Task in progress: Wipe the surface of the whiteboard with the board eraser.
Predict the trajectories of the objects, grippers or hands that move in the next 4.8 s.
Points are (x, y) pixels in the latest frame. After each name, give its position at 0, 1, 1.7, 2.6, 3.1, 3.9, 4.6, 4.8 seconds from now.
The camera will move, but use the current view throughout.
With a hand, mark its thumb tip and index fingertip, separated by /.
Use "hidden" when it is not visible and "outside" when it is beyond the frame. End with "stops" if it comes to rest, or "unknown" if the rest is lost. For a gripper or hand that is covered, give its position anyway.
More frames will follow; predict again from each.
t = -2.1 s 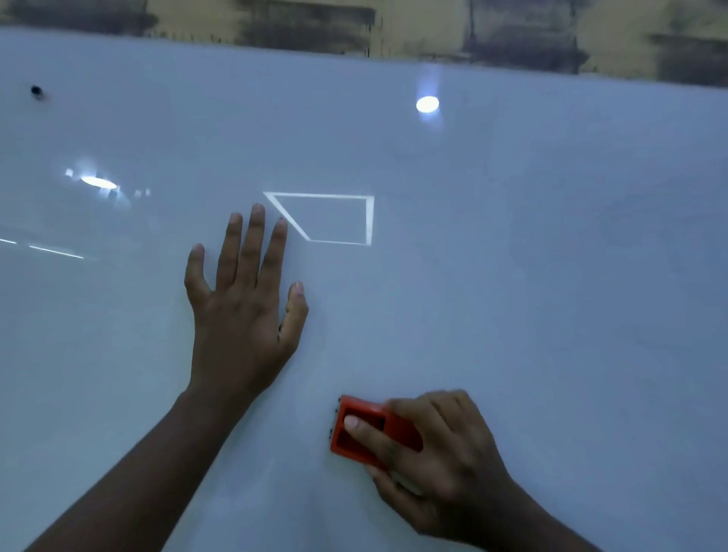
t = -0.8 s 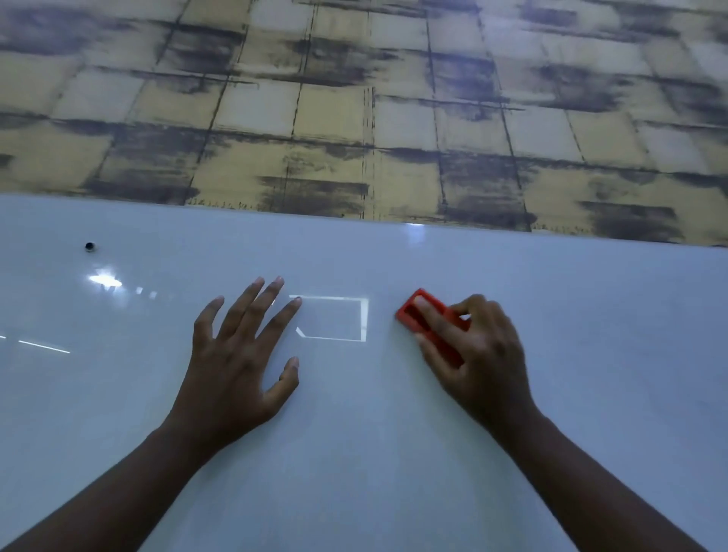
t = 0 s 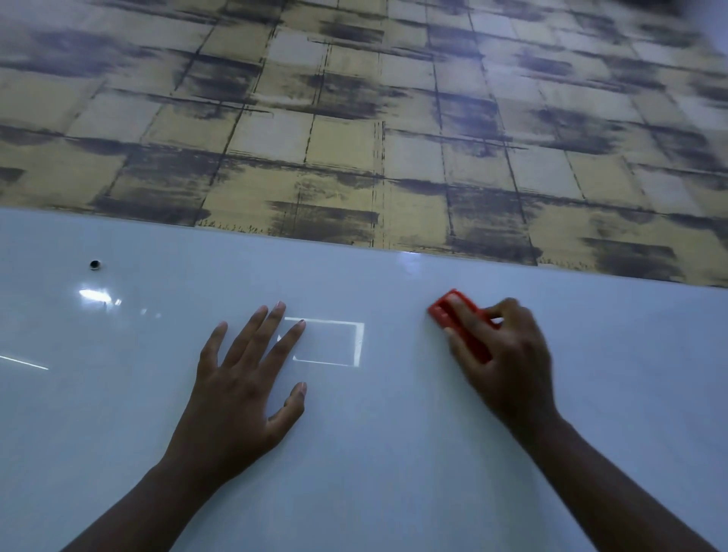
red board eraser: (468, 326) (439, 278) (603, 347) (559, 494) (642, 547) outside outside outside
left hand: (297, 385)/(294, 323) (333, 356)/(312, 318) (452, 382)/(428, 338) (450, 440)/(430, 378) (447, 517)/(423, 446) outside outside outside
right hand: (466, 326)/(474, 295) (439, 286)/(456, 254) (586, 328)/(606, 313) (557, 498)/(556, 451) (613, 526)/(633, 485) outside outside outside

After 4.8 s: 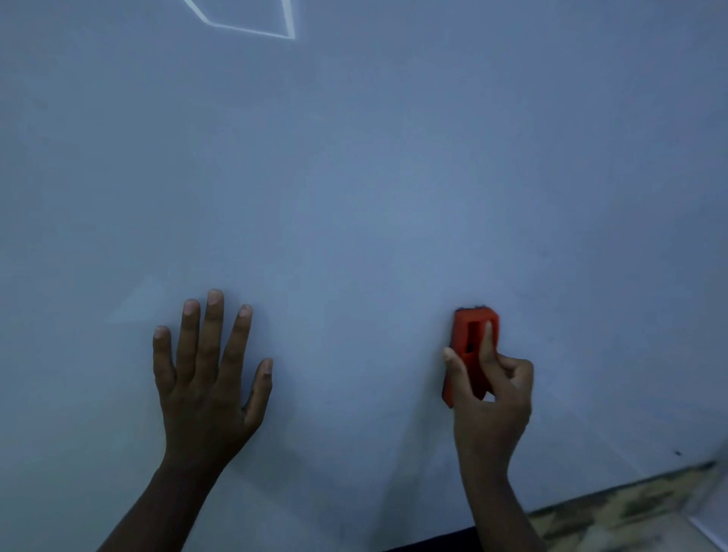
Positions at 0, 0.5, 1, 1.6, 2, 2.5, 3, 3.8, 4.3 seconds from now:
red board eraser: (472, 354) (312, 439) (433, 430) (359, 486) (376, 500) (379, 546) (379, 510) (339, 532) (299, 508)
left hand: (260, 357)/(232, 307) (260, 394)/(234, 351) (259, 424)/(236, 385) (261, 458)/(240, 419) (251, 480)/(237, 443) (242, 501)/(234, 464) (214, 524)/(219, 485) outside/(71, 522) (101, 535)/(97, 494)
right hand: (452, 359)/(485, 332) (296, 460)/(317, 414) (428, 436)/(448, 422) (332, 514)/(356, 482) (365, 519)/(389, 494) (374, 540)/(397, 539) (371, 510)/(401, 508) (339, 530)/(381, 533) (278, 523)/(342, 482)

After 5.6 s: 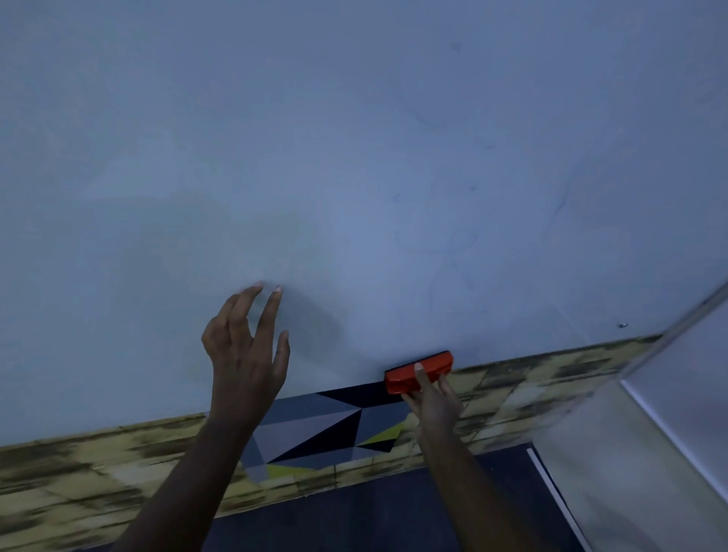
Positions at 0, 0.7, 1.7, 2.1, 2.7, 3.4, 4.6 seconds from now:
red board eraser: (419, 373) (378, 320) (379, 269) (347, 287) (312, 303) (467, 138) (285, 176)
left hand: (271, 326)/(263, 289) (251, 296)/(237, 261) (264, 279)/(249, 242) (265, 276)/(252, 238) (217, 207)/(190, 161) (220, 212)/(193, 166) (155, 26)/outside
right hand: (415, 373)/(430, 377) (376, 310)/(395, 319) (350, 279)/(384, 275) (317, 308)/(351, 287) (308, 317)/(310, 288) (436, 160)/(481, 115) (266, 181)/(284, 136)

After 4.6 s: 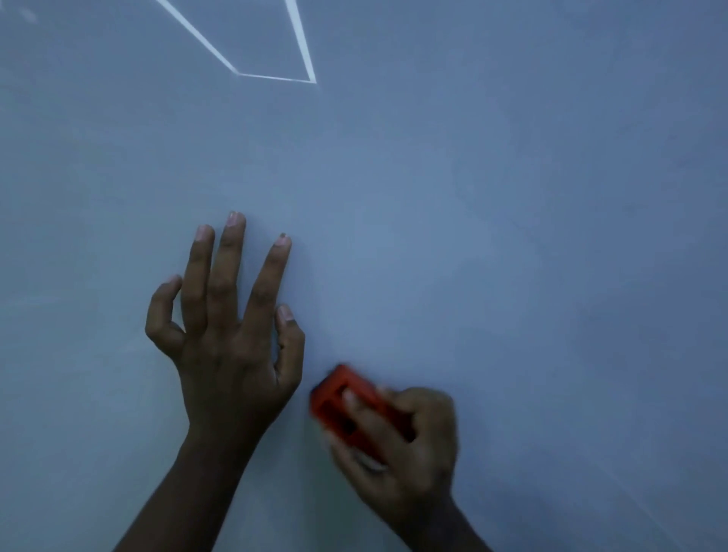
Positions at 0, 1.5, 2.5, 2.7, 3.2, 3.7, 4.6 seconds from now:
red board eraser: (359, 415) (640, 128) (646, 3) (462, 120) (458, 45) outside outside
left hand: (272, 303)/(262, 238) (255, 272)/(245, 216) (289, 46)/outside (294, 45)/outside outside outside outside
right hand: (338, 417)/(363, 379) (629, 109)/(667, 90) outside (443, 126)/(459, 79) (449, 45)/outside outside outside

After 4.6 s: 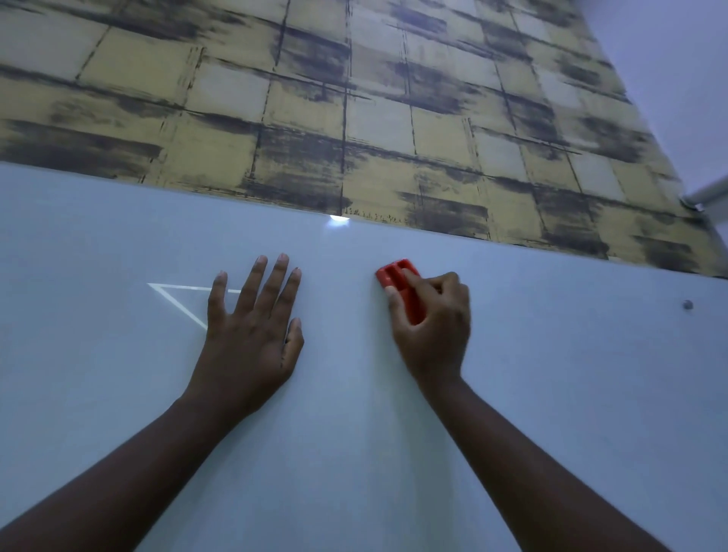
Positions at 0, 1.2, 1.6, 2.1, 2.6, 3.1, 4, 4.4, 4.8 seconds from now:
red board eraser: (405, 293) (358, 287) (485, 270) (540, 274) (496, 356) (576, 381) (495, 533) (622, 466) (576, 522)
left hand: (290, 319)/(286, 268) (277, 314)/(267, 273) (352, 328)/(336, 280) (419, 325)/(407, 281) (418, 354)/(409, 308) (405, 391)/(403, 344) (392, 421)/(391, 372) (391, 456)/(385, 403) (392, 503)/(382, 445)
right hand: (386, 291)/(404, 272) (351, 291)/(361, 256) (482, 270)/(496, 247) (536, 275)/(548, 256) (490, 375)/(489, 331) (569, 386)/(574, 354) outside/(481, 498) (607, 467)/(614, 427) (555, 539)/(560, 489)

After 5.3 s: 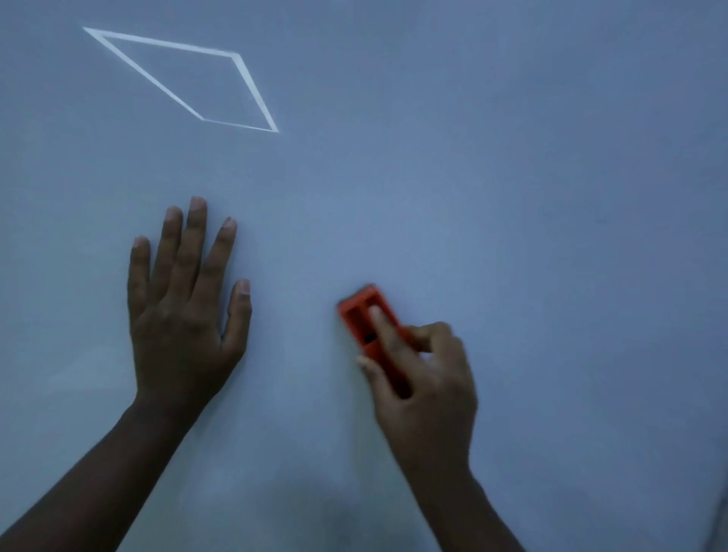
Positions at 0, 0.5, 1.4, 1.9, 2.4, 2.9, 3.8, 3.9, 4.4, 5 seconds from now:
red board eraser: (380, 340) (469, 416) (467, 480) (346, 545) (396, 526) outside outside outside outside outside
left hand: (232, 279)/(211, 219) (236, 348)/(210, 299) (242, 427)/(223, 383) (247, 451)/(229, 407) (249, 475)/(232, 432) (252, 493)/(238, 450) (259, 544)/(245, 502) outside/(244, 513) outside outside
right hand: (365, 360)/(379, 309) (445, 418)/(487, 394) (452, 488)/(486, 463) outside/(351, 528) (376, 547)/(410, 506) outside outside outside outside outside

